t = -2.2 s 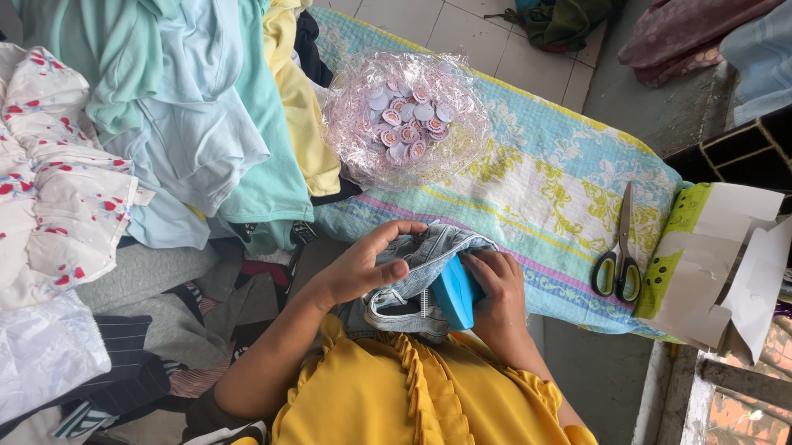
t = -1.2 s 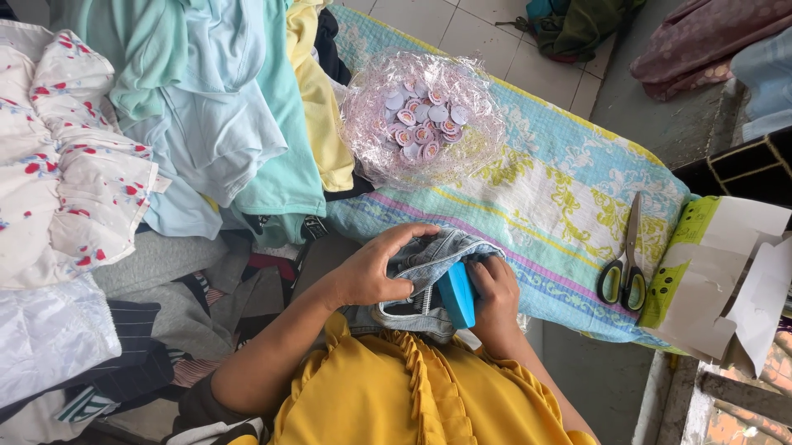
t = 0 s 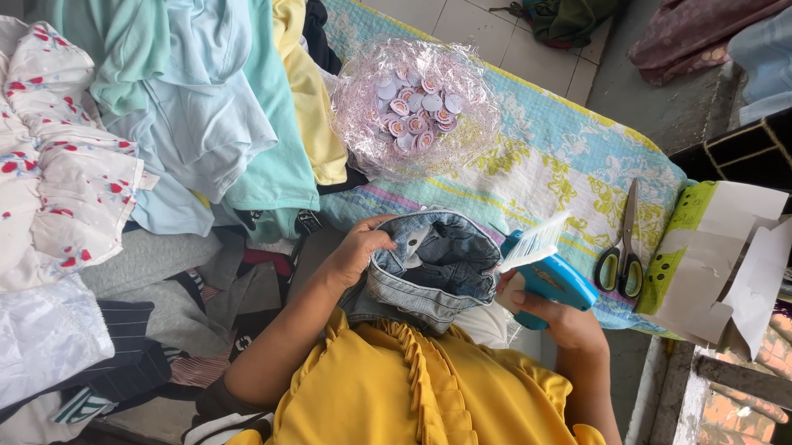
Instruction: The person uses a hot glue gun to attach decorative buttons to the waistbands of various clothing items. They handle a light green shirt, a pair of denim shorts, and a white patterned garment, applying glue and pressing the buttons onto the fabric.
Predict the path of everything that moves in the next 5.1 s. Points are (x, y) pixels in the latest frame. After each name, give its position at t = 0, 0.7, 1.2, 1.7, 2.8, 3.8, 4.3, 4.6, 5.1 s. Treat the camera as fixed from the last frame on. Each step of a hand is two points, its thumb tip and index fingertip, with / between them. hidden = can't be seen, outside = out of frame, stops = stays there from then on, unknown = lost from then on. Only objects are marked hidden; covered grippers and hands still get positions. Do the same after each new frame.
light blue denim shorts: (429, 272) (439, 276) (432, 273) (419, 276) (419, 276) (416, 279) (416, 279) (416, 279) (398, 271)
blue tagging gun: (548, 277) (552, 196) (560, 202) stops
small round tag: hidden (426, 229) (429, 241) (426, 250) (430, 237) (411, 237) (415, 231) (419, 233) (420, 152)
left hand: (392, 244)/(405, 223) (410, 270)/(412, 252) (408, 269)/(410, 268) (412, 271)/(409, 275) (394, 297)/(404, 276) (408, 237)/(419, 225) (417, 244)/(415, 240) (421, 245)/(417, 242) (412, 157)/(416, 149)
right hand: (502, 298)/(502, 283) (544, 219)/(575, 199) (498, 277)/(490, 263) (450, 266)/(452, 245) (440, 233)/(433, 226) (425, 244)/(424, 241) (427, 246)/(422, 242) (426, 247)/(422, 244) (427, 244)/(425, 253)

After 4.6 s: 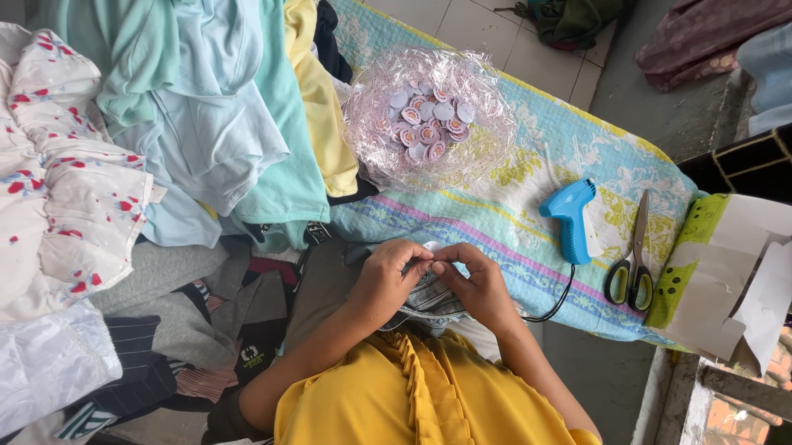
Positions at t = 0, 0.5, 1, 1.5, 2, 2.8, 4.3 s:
light blue denim shorts: (427, 292) (408, 285) (413, 285) (412, 284) (412, 286) stops
small round tag: (429, 247) (432, 166) (440, 112) hidden hidden hidden hidden
left hand: (432, 260)/(429, 257) (425, 171)/(429, 163) (399, 155)/(415, 124) (414, 144)/(412, 131) (407, 130)/(408, 104) (411, 134)/(411, 130) (418, 211)/(434, 207)

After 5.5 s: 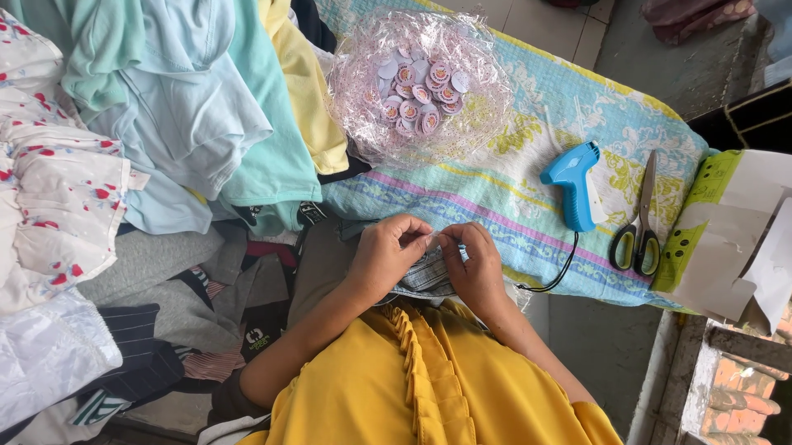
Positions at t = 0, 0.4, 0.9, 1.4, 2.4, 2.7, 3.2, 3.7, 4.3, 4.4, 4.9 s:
right hand: (444, 234)/(445, 238) (442, 236)/(444, 239) (440, 237)/(442, 240) (436, 240)/(440, 243) (440, 249)/(440, 241) (438, 246)/(437, 245) (441, 241)/(443, 249) (441, 244)/(438, 250) (440, 243)/(435, 246) (441, 242)/(431, 246) (447, 246)/(441, 245)

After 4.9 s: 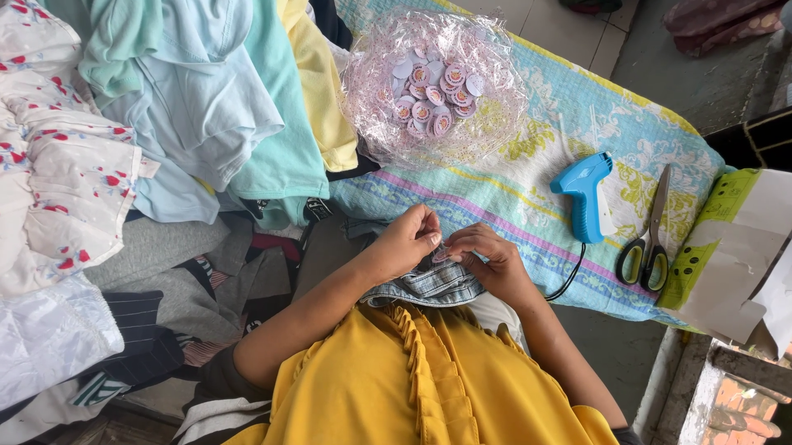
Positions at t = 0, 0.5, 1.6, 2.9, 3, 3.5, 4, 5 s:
light blue denim shorts: (427, 278) (428, 270) (409, 240) outside outside outside outside outside
white garment with red pattern: (64, 155) (64, 155) (64, 155) (64, 155) (64, 155) (64, 155) outside (356, 292)
small round tag: (441, 255) hidden hidden outside outside outside outside outside
left hand: (434, 233)/(433, 229) (423, 318)/(419, 267) (391, 324)/(356, 269) outside outside outside outside (339, 359)/(345, 337)
right hand: (452, 251)/(446, 249) (462, 301)/(466, 260) (437, 219)/(432, 206) outside outside outside (186, 112)/(179, 52) (393, 270)/(389, 266)

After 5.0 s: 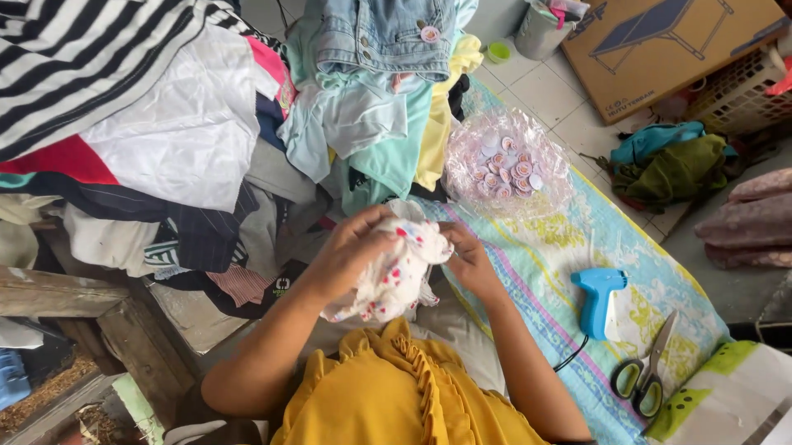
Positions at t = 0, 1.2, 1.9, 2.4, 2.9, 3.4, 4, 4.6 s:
white garment with red pattern: (394, 263) (395, 281) (417, 281) (435, 310) (423, 295) (422, 266) (390, 294) (394, 307)
left hand: (393, 246)/(400, 239) (357, 277)/(351, 268) (369, 266)/(367, 258) (404, 232)/(407, 243) (381, 233)/(386, 231) (323, 242)/(343, 247) (337, 263)/(351, 274) (357, 320)/(361, 310)
right hand: (434, 250)/(431, 248) (442, 317)/(450, 300) (483, 303)/(481, 319) (518, 304)/(513, 317) (461, 341)/(484, 321) (490, 317)/(504, 313) (471, 341)/(459, 346) (437, 321)/(428, 302)

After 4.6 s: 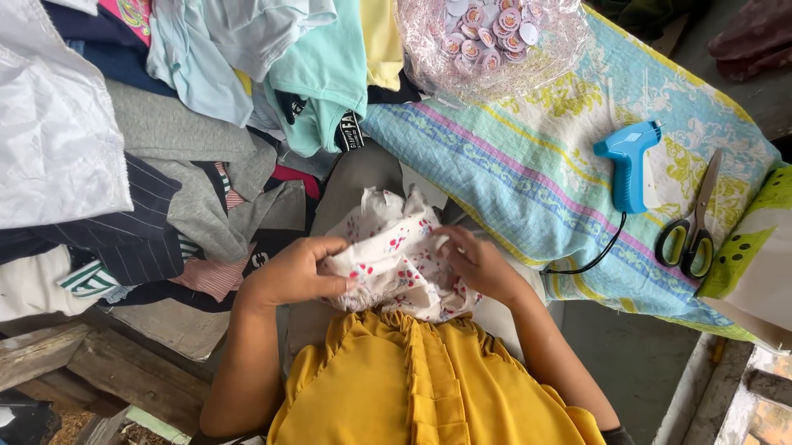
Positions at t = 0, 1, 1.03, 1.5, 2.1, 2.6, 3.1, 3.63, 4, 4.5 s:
white garment with red pattern: (394, 256) (403, 156) (404, 150) (380, 233) (403, 246) (391, 246) (399, 250) (426, 235) (428, 239) (474, 248)
left hand: (356, 289)/(357, 273) (241, 122)/(250, 127) (249, 131)/(257, 137) (283, 216)/(288, 206) (397, 293)/(394, 291) (367, 238)/(351, 242) (324, 209)/(319, 203) (363, 239)/(352, 217) (357, 221)/(356, 224) (415, 234)/(429, 187)
right hand: (448, 254)/(432, 235) (575, 172)/(598, 180) (570, 180)/(594, 185) (469, 292)/(464, 272) (499, 268)/(495, 247) (402, 251)/(418, 224) (464, 291)/(463, 282) (528, 265)/(525, 258) (528, 254)/(519, 259) (523, 261)/(531, 246)

